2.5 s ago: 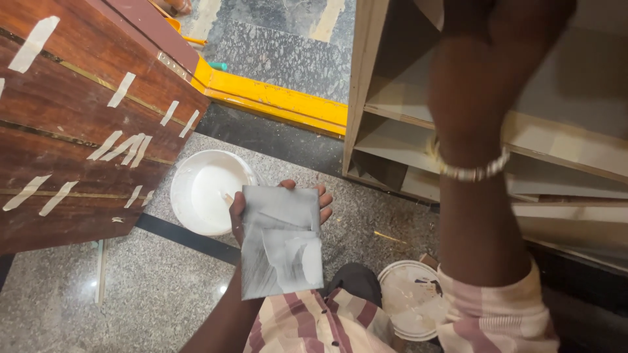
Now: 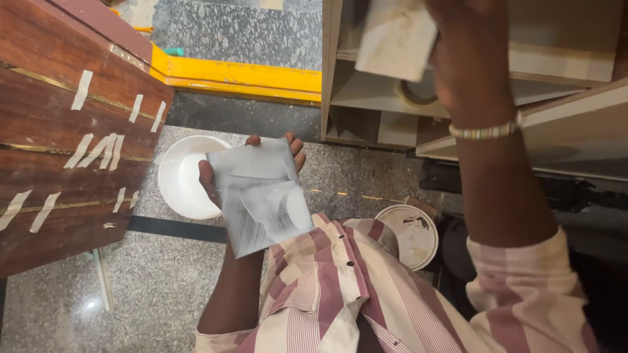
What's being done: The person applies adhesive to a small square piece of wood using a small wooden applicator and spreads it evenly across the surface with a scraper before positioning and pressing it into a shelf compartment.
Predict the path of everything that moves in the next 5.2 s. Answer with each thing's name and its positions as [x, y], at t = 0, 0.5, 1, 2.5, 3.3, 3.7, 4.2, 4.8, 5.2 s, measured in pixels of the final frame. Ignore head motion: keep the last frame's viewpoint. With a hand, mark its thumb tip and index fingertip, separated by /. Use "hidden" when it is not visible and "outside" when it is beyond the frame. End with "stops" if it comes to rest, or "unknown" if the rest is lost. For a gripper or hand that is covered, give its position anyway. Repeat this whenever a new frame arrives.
grey square laminate piece: [260, 196] [258, 195] [248, 219] [251, 206] [250, 206] [246, 211] [260, 213] [277, 256] [292, 265]
pale flat wooden block: [396, 35] [382, 52] [394, 10] hidden outside outside [472, 113] [417, 216] [417, 236]
left hand: [200, 165]/[255, 138] [193, 169]/[246, 140] [182, 198]/[236, 164] [186, 180]/[243, 147] [184, 179]/[239, 146] [175, 182]/[233, 147] [206, 191]/[258, 169] [234, 238]/[275, 212] [261, 239]/[298, 227]
right hand: outside [403, 34]/[398, 32] outside unknown

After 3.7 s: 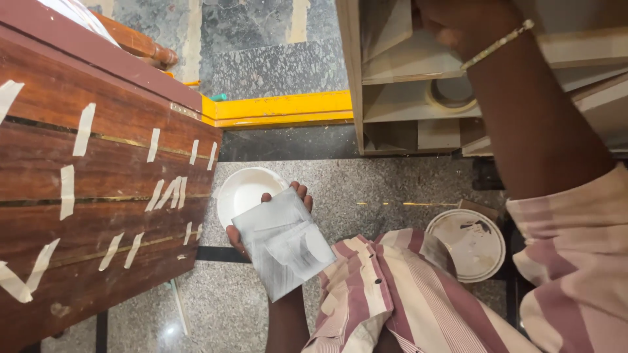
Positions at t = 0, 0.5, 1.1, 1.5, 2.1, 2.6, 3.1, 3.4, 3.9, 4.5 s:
grey square laminate piece: [283, 243] [296, 243] [319, 279] [335, 286] [354, 268] [368, 289] outside outside [563, 112] outside
pale flat wooden block: [387, 25] [480, 120] [460, 218] [460, 241] [463, 296] outside hidden hidden hidden hidden
left hand: [222, 227]/[264, 189] [247, 230]/[289, 203] [277, 267]/[311, 238] [303, 265]/[335, 248] [334, 245]/[344, 221] [412, 293]/[300, 264] outside outside [368, 262]/[316, 244] [324, 93]/[289, 70]
right hand: [421, 9]/outside [535, 142]/[523, 119] [469, 218]/[467, 207] [442, 207]/[448, 200] [447, 230]/[461, 222] [382, 286]/[418, 301] [373, 284]/outside [370, 331]/[485, 321] [462, 190]/[571, 52] [386, 53]/outside

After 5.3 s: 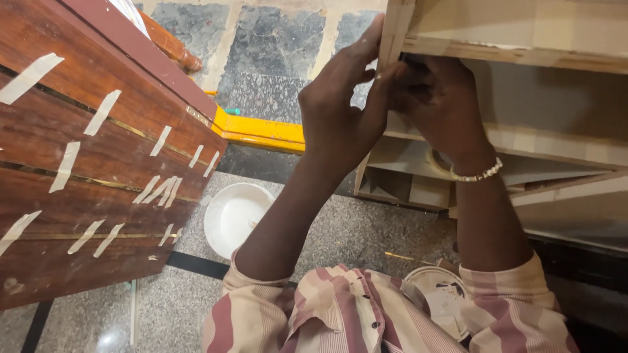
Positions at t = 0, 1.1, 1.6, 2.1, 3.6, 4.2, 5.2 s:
grey square laminate piece: [407, 74] hidden hidden hidden hidden hidden [342, 118]
left hand: [396, 67]/[381, 20] [385, 78]/[376, 89] [389, 85]/[377, 95] unknown
right hand: [382, 95]/[394, 50] [380, 129]/[384, 83] [383, 126]/[383, 102] [371, 134]/[382, 95] [357, 132]/[377, 99] [373, 110]/[388, 71] [401, 253]/[400, 247]

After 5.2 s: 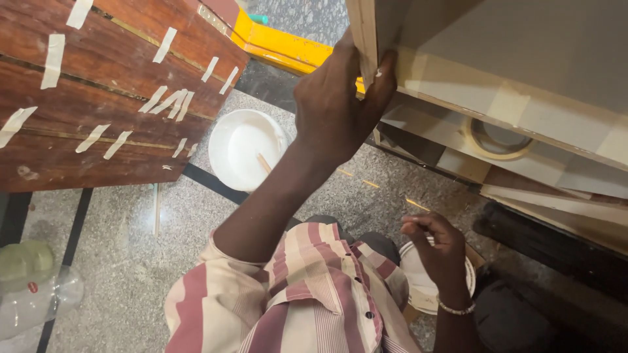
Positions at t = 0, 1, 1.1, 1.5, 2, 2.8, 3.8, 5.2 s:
grey square laminate piece: [392, 34] outside hidden outside hidden hidden hidden outside
left hand: [393, 59]/[365, 18] outside outside outside outside outside outside [347, 181]/[387, 107]
right hand: [406, 227]/[407, 220] [432, 172]/[467, 134] [450, 105]/[536, 16] outside outside outside [409, 45]/outside [388, 349]/[373, 216]

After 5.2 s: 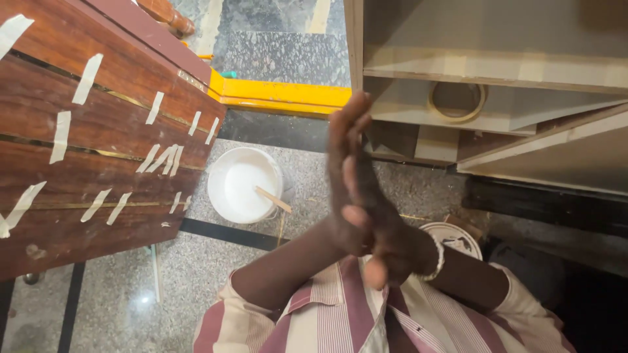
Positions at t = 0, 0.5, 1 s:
left hand: [333, 172]/[346, 119] [352, 163]/[350, 138] [315, 184]/[319, 171]
right hand: [384, 268]/[352, 181] [361, 30]/outside [383, 14]/outside

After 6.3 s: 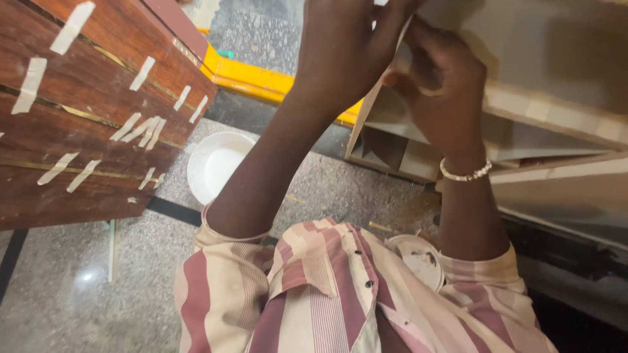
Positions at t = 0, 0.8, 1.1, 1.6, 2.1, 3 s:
right hand: [389, 67]/[411, 24] [444, 11]/[451, 19] outside/[437, 5] [425, 43]/outside [440, 74]/[460, 0] [448, 105]/[482, 58]

